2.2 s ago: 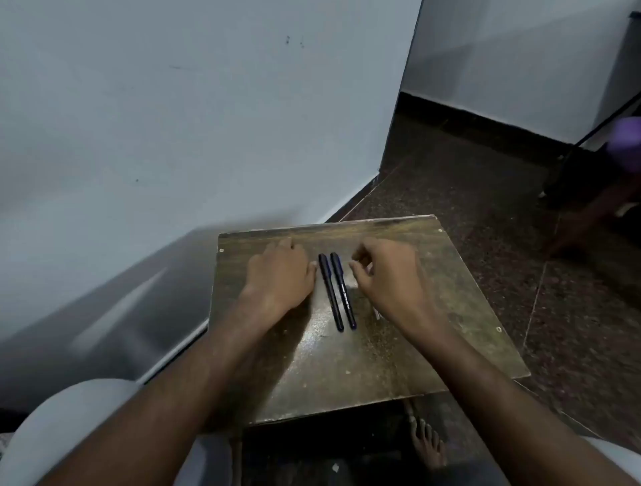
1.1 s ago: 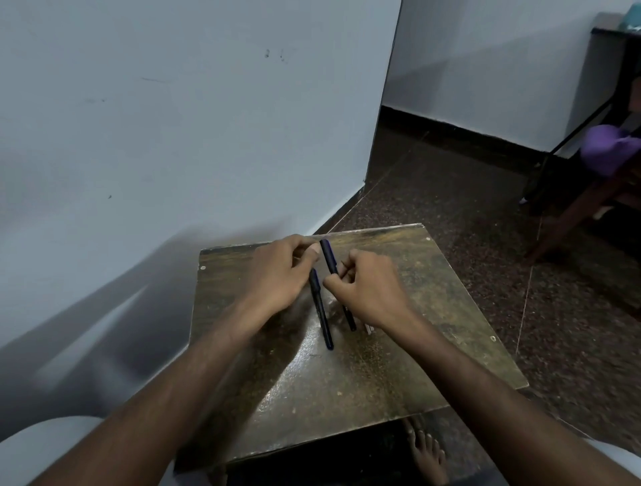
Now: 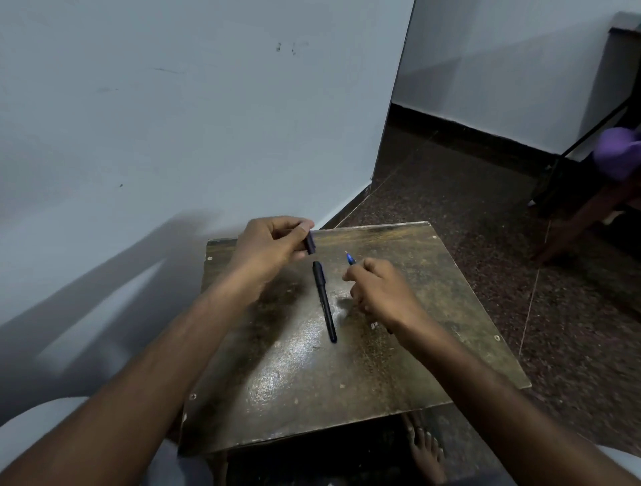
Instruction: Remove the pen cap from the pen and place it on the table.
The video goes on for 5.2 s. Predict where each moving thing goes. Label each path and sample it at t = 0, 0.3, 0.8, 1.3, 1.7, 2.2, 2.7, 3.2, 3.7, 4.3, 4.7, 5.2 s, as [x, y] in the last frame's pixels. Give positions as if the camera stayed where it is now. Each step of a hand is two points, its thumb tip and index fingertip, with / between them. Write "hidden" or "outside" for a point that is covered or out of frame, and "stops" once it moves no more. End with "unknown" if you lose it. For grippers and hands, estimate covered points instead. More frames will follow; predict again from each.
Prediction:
black pen barrel: [359, 276] [376, 296] [366, 288] [336, 301] [338, 300] [335, 300] [340, 302] [339, 304] [339, 298] [342, 301] [338, 302] [330, 298]
black pen cap with blue clip: [309, 241] [292, 277] [288, 270] [288, 270] [288, 270] [288, 270] [288, 270] [288, 270] [288, 270] [288, 270] hidden hidden
blue-tipped pen grip section: [350, 260] [358, 254] [349, 246] [331, 254] [328, 249] [327, 247] [331, 248] [324, 250] [264, 259] [279, 282] hidden hidden
left hand: [307, 227]/[313, 224] [295, 260]/[292, 262] [300, 232]/[300, 237] [329, 243]/[336, 242] [343, 232]/[326, 242] [342, 225]/[327, 234] [343, 249]/[321, 227] [339, 243]/[312, 220] [283, 257]/[255, 237] [285, 260]/[265, 264] [332, 254]/[327, 258] [322, 246]/[324, 252]
right hand: [348, 268]/[345, 284] [367, 271]/[352, 274] [359, 267]/[341, 268] [332, 280]/[322, 279] [319, 279]/[332, 275] [315, 279]/[332, 276] [319, 279]/[335, 275] [315, 287]/[336, 281] [314, 283]/[336, 278] [319, 282]/[338, 278] [317, 281]/[334, 280] [323, 271]/[330, 265]

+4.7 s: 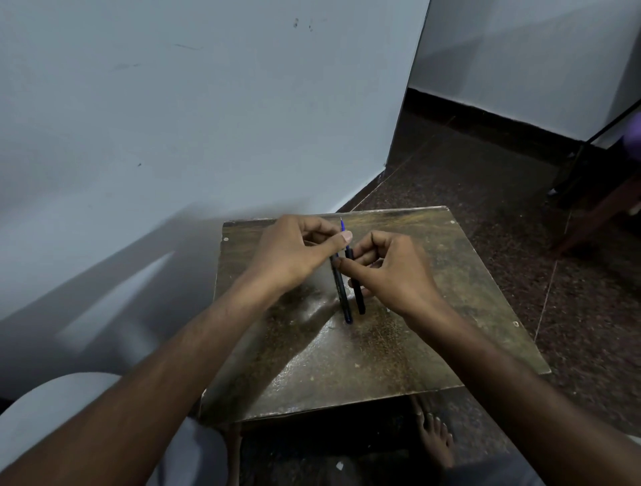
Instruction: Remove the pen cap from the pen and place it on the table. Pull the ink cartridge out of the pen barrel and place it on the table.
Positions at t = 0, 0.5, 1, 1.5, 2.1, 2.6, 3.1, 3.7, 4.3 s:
black pen barrel: [356, 283] [348, 279] [348, 258] [335, 246] [340, 251] stops
blue ink cartridge: [345, 233] [351, 230] [397, 210] [440, 261] [444, 269] [444, 283] stops
left hand: [349, 235]/[344, 239] [339, 228]/[341, 234] [351, 264]/[346, 257] [340, 247]/[333, 244] [346, 252]/[340, 248] stops
right hand: [334, 262]/[351, 261] [340, 252]/[347, 246] [390, 205]/[390, 214] [424, 252]/[438, 263] [415, 247]/[425, 251] [385, 267]/[393, 270] [394, 264]/[401, 267] [380, 263]/[394, 268] [388, 265]/[401, 267]

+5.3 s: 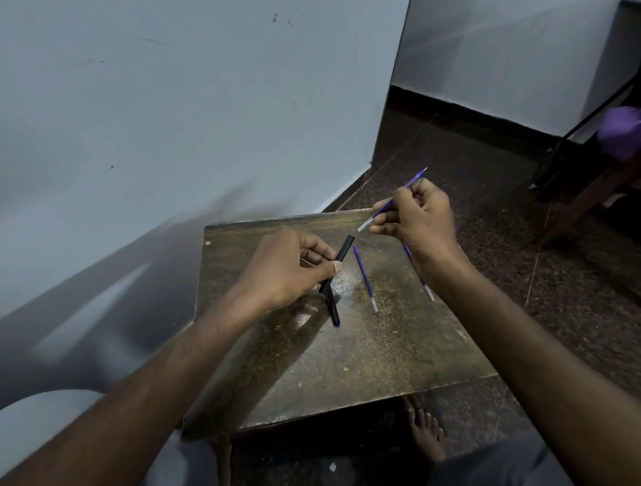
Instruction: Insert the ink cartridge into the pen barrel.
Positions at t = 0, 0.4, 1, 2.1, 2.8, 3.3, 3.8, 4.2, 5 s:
black pen barrel: [337, 263] [338, 264] [319, 246] [270, 214] [300, 227] [318, 243] [325, 247] [321, 246] [320, 251]
blue-tipped pen grip section: hidden hidden hidden [272, 260] [316, 194] [368, 155] [362, 166] [343, 194] [327, 204]
blue ink cartridge: [393, 199] [382, 208] [334, 204] [263, 171] [302, 183] [328, 201] [337, 207] [329, 215] hidden
left hand: [340, 265]/[335, 258] [342, 268]/[339, 260] [321, 252]/[323, 242] [273, 218]/[266, 211] [302, 235]/[300, 222] [322, 253]/[322, 239] [328, 256]/[327, 242] [325, 254]/[324, 240] [326, 241]/[330, 240]
right hand: [397, 195]/[394, 198] [386, 201]/[387, 203] [343, 214]/[350, 230] [272, 270]/[281, 255] [320, 209]/[317, 195] [361, 170]/[361, 168] [358, 182]/[357, 178] [340, 209]/[342, 206] [336, 199]/[321, 200]

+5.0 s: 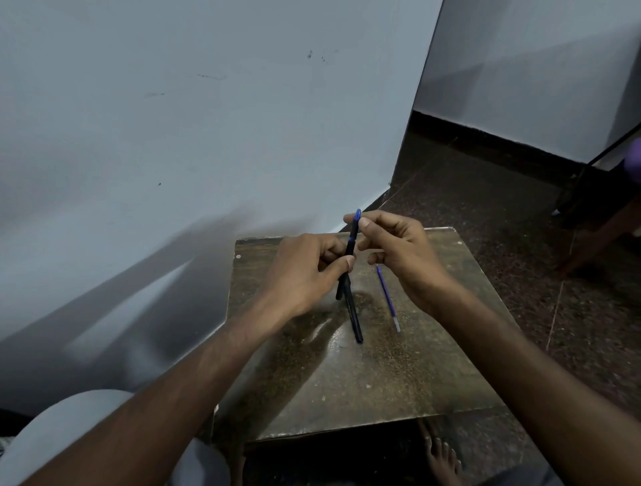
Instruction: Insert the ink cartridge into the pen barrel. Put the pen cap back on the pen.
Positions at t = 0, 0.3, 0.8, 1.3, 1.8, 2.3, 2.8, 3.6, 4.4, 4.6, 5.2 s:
black pen barrel: [347, 269] [347, 270] [347, 275] [348, 276] [347, 275] [344, 279] [295, 272] [313, 278] [323, 277] [324, 281] [326, 294]
black pen cap with blue clip: [317, 271] [317, 271] [317, 271] [317, 271] [317, 271] [317, 271] [317, 271] [361, 217] [347, 231] [342, 231] [323, 252]
blue-tipped pen grip section: [356, 224] [356, 226] [358, 235] [359, 236] [358, 235] [353, 240] [302, 232] [335, 244] hidden hidden hidden
left hand: [353, 259]/[357, 259] [354, 259]/[354, 266] [356, 263]/[356, 271] [356, 264]/[355, 275] [355, 263]/[355, 273] [353, 265]/[344, 275] [303, 256]/[297, 267] [324, 264]/[318, 274] [336, 252]/[328, 273] [338, 254]/[331, 276] [332, 278]/[321, 277]
right hand: [364, 220]/[350, 221] [362, 220]/[351, 220] [361, 221]/[359, 229] [361, 215]/[352, 230] [362, 221]/[353, 226] [357, 222]/[349, 226] [315, 278]/[320, 245] [347, 232]/[358, 216] [345, 231]/[340, 221] [342, 231]/[336, 218] [346, 258]/[356, 256]

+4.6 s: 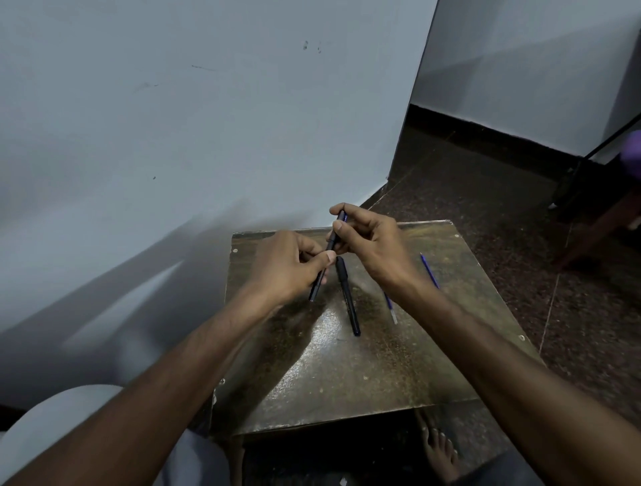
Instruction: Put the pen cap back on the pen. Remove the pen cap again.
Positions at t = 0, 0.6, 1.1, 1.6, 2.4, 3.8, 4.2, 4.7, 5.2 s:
black pen barrel: [320, 276] [323, 289] [325, 305] stops
black pen cap with blue clip: [339, 225] [319, 247] [324, 265] stops
black pen barrel: [351, 307] [351, 307] [358, 297] [360, 287] [352, 249] [354, 286] [349, 285] [351, 291] [354, 289]
black pen cap with blue clip: [342, 270] [342, 270] [347, 259] [348, 245] [337, 226] hidden hidden hidden hidden
left hand: [335, 249]/[328, 271] [329, 273]/[318, 272] [329, 286]/[320, 285] [326, 261]/[316, 277] [342, 229]/[342, 235] [336, 231]/[350, 234] [338, 228]/[350, 228] [356, 218]/[358, 239] [349, 230]/[352, 233]
right hand: [339, 225]/[333, 212] [343, 253]/[353, 251] [347, 273]/[364, 279] [349, 260]/[353, 268] [346, 237]/[339, 261] [347, 257]/[328, 265] [340, 270]/[332, 268] [332, 273]/[344, 270] [331, 272]/[350, 270]

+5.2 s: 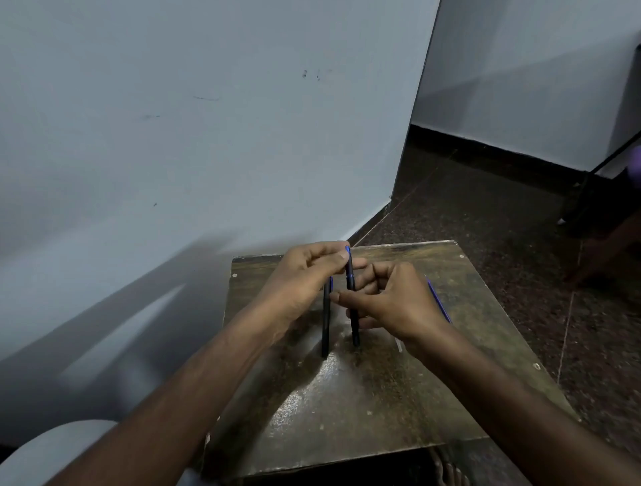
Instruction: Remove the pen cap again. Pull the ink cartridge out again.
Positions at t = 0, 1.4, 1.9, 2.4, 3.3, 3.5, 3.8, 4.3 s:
black pen barrel: [354, 317] [354, 324] [357, 320] [348, 315] [342, 305] [341, 304] [345, 301] [342, 298]
blue-tipped pen grip section: [349, 264] [317, 236] [313, 313] [314, 325] stops
blue ink cartridge: hidden [339, 278] [342, 274] [345, 266] [385, 242] [409, 246] [432, 290] [426, 307]
left hand: [349, 253]/[352, 255] [322, 232]/[315, 229] [325, 310]/[310, 299] [328, 297]/[335, 293] [351, 307]/[342, 299] [349, 305]/[341, 298] [353, 300]/[343, 293] [349, 298]/[340, 292]
right hand: [331, 297]/[351, 294] [329, 316]/[350, 306] [332, 310]/[353, 302] [333, 293]/[340, 278] [393, 226]/[385, 234] [410, 226]/[406, 233] [417, 274]/[428, 278] [411, 294]/[430, 294]

